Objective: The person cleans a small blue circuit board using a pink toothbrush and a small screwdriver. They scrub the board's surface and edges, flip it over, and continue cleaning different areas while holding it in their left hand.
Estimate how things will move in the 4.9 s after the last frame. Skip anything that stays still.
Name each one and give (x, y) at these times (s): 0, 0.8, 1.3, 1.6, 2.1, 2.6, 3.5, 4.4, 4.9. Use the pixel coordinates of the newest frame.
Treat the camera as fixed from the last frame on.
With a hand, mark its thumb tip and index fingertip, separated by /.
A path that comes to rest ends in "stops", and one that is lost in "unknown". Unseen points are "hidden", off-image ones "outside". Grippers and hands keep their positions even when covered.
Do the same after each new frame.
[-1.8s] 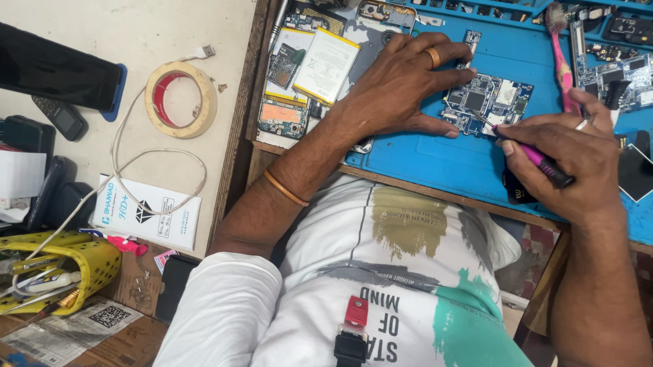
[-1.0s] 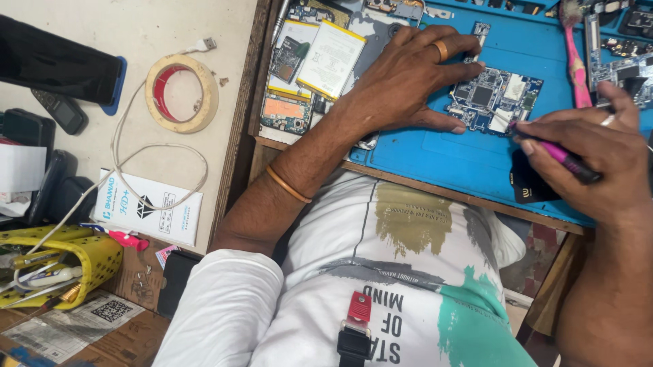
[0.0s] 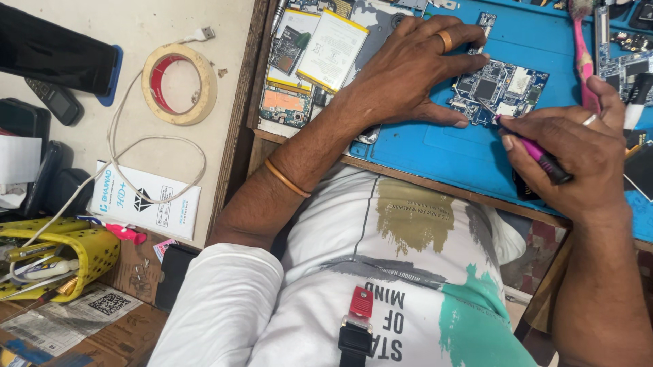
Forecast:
small blue circuit board: (497, 91) (498, 91) (496, 92) (498, 90) (499, 91) (492, 93) (512, 65) (508, 65) (508, 69)
small pink and black screwdriver: (531, 149) (532, 148) (572, 143) (557, 150) (539, 150) (538, 154) (544, 139) (526, 147) (535, 136)
left hand: (459, 131)/(481, 64) (459, 132)/(481, 64) (457, 131)/(479, 64) (461, 130)/(485, 53) (461, 130)/(484, 57) (463, 141)/(473, 56) (466, 107)/(462, 79) (467, 107)/(457, 82) (466, 110)/(455, 88)
right hand: (508, 140)/(509, 132) (507, 137)/(507, 128) (547, 136)/(551, 132) (533, 138)/(536, 138) (517, 137)/(520, 134) (517, 145)/(517, 138) (532, 131)/(535, 123) (521, 133)/(523, 122) (526, 135)/(528, 123)

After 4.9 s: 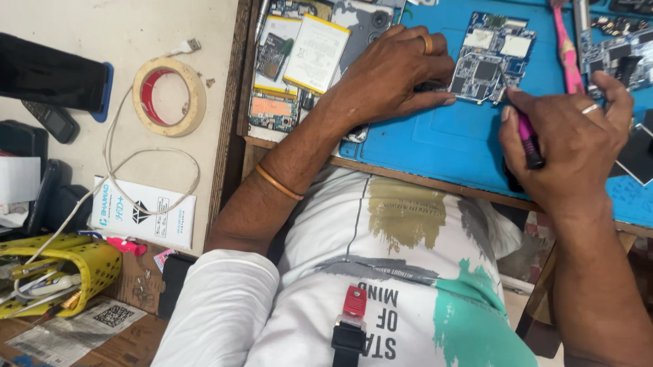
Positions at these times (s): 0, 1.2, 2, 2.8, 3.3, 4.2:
small blue circuit board: (492, 59) (491, 53) (491, 42) stops
small pink and black screwdriver: (523, 126) (520, 127) (522, 119) (529, 115) (527, 108) (535, 111)
left hand: (452, 103)/(440, 82) (452, 99)/(439, 73) (460, 89)/(445, 56) (460, 90)/(443, 55) (458, 91)/(445, 56) (456, 90)/(441, 58)
right hand: (514, 126)/(515, 113) (514, 123)/(516, 109) (517, 117)/(517, 100) (523, 114)/(521, 98) stops

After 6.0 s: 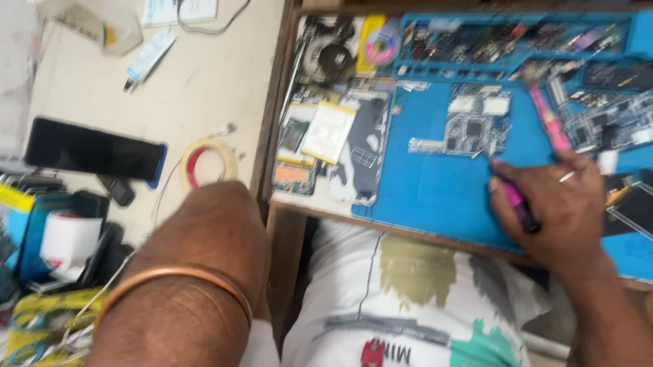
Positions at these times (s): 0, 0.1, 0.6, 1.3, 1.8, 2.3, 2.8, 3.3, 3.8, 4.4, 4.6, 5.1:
small blue circuit board: (476, 122) (476, 122) (476, 122) (492, 95) (495, 101) (490, 112) (483, 108) (477, 84) stops
small pink and black screwdriver: (511, 194) (512, 192) (542, 172) (544, 162) (562, 159) (561, 161) (542, 159) (519, 147) (521, 148) (519, 147) (519, 143) (514, 156)
right hand: (494, 184)/(496, 167) (493, 181)/(497, 162) (520, 165)/(522, 146) (522, 161)/(523, 142) (540, 165)/(538, 138) (536, 165)/(535, 137) (523, 159)/(525, 135) (502, 147)/(508, 119) (501, 143)/(506, 120) (500, 139)/(505, 116) (499, 142)/(505, 119) (496, 151)/(497, 133)

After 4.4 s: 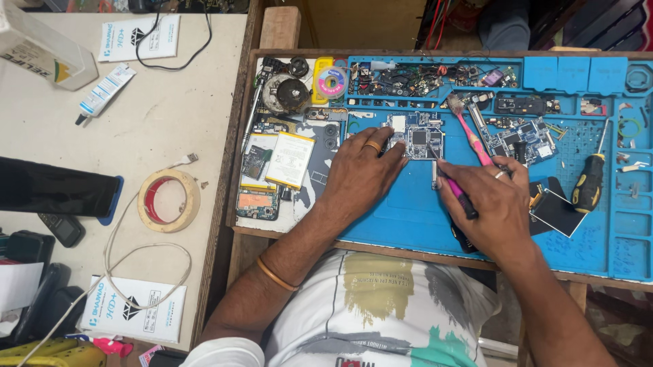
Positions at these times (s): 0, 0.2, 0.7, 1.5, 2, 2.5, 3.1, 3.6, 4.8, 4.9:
small blue circuit board: (415, 137) (416, 135) (416, 137) (410, 171) (401, 164) (380, 151) (377, 148) (363, 145) (393, 176) (392, 177)
small pink and black screwdriver: (454, 187) (454, 183) (451, 193) (490, 189) (493, 186) (481, 186) (485, 188) (466, 209) (482, 198) (483, 200)
left hand: (405, 162)/(400, 143) (405, 163)/(401, 144) (408, 170)/(399, 152) (403, 200)/(403, 143) (388, 193)/(401, 180) (358, 164)/(353, 153) (365, 164)/(360, 142) (357, 165)/(340, 137) (384, 178)/(378, 144) (384, 178)/(380, 146)
right hand: (439, 180)/(440, 162) (439, 183)/(440, 164) (438, 190)/(436, 176) (469, 184)/(471, 174) (468, 177)/(470, 172) (459, 181)/(462, 172) (464, 183)/(467, 170) (444, 208)/(439, 201) (460, 193)/(463, 180) (460, 195)/(464, 182)

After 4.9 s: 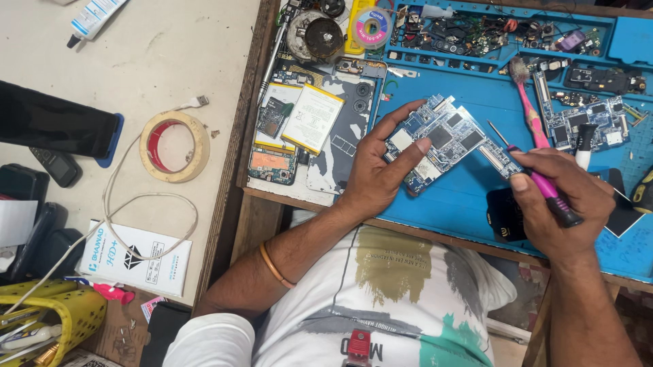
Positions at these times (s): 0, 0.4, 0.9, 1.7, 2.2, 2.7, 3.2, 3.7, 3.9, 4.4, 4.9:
small blue circuit board: (435, 143) (438, 144) (448, 160) (443, 161) (437, 147) (433, 146) (429, 141) (429, 141) (430, 142) (437, 145) (442, 129)
small pink and black screwdriver: (540, 181) (544, 190) (549, 207) (571, 208) (491, 211) (486, 209) (469, 214) (471, 218) (472, 218) (465, 216) (478, 200)
left hand: (426, 144)/(425, 103) (429, 148)/(430, 111) (439, 160)/(444, 132) (435, 156)/(428, 138) (429, 149)/(417, 120) (428, 147)/(416, 120) (424, 144)/(411, 118) (414, 134)/(410, 116) (413, 132)/(410, 113) (420, 140)/(425, 117) (436, 164)/(419, 97)
right hand: (512, 172)/(520, 157) (512, 184)/(524, 165) (520, 210)/(534, 185) (533, 195)/(546, 181) (469, 195)/(474, 181) (464, 193)/(469, 177) (452, 197)/(456, 181) (453, 200)/(455, 187) (452, 201)/(453, 187) (448, 198)/(447, 185) (458, 187)/(463, 170)

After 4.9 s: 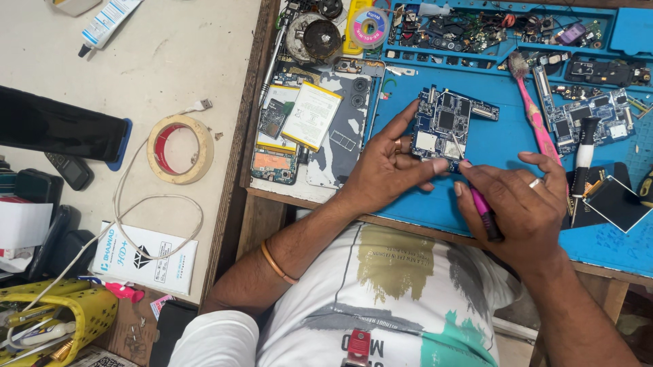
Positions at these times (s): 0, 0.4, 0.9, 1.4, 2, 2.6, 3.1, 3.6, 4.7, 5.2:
small blue circuit board: (442, 128) (448, 126) (457, 126) (447, 128) (437, 132) (436, 133) (445, 138) (427, 131) stops
small pink and black screwdriver: (479, 200) (487, 202) (492, 209) (498, 210) (475, 212) (517, 203) (528, 192) (502, 178) (498, 176) (494, 183)
left hand: (436, 164)/(418, 98) (441, 173)/(434, 112) (427, 161)/(431, 113) (426, 165)/(432, 123) (422, 135)/(430, 121) (431, 151)/(433, 130) (436, 166)/(432, 145) (416, 136)/(411, 109) (412, 128)/(410, 102) (412, 129)/(407, 102)
right hand: (459, 186)/(463, 169) (463, 186)/(471, 168) (469, 190)/(473, 180) (472, 191)/(475, 180) (460, 195)/(457, 184) (503, 180)/(503, 174) (502, 176)/(510, 159) (494, 199)/(486, 161) (484, 177)/(483, 156) (483, 179)/(480, 159)

